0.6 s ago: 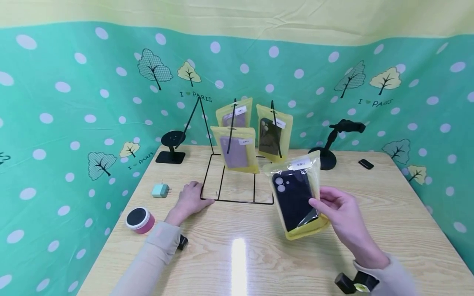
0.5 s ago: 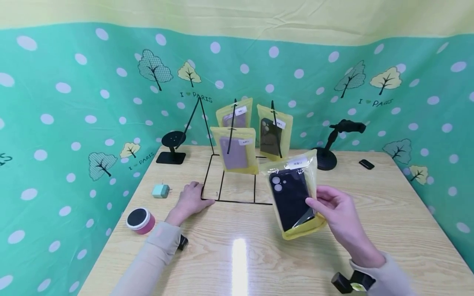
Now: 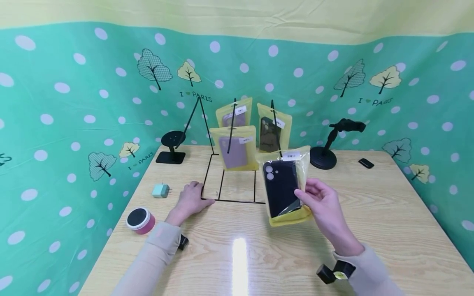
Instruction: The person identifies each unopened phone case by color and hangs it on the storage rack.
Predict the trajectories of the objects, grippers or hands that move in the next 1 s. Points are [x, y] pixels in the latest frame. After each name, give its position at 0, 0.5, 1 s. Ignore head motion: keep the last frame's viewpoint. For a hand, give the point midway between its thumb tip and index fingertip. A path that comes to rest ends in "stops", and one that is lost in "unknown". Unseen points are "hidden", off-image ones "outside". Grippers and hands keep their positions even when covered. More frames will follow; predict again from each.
black phone case in yellow pouch: [284, 187] [278, 169] [276, 156]
right hand: [295, 189] [288, 169] [283, 159]

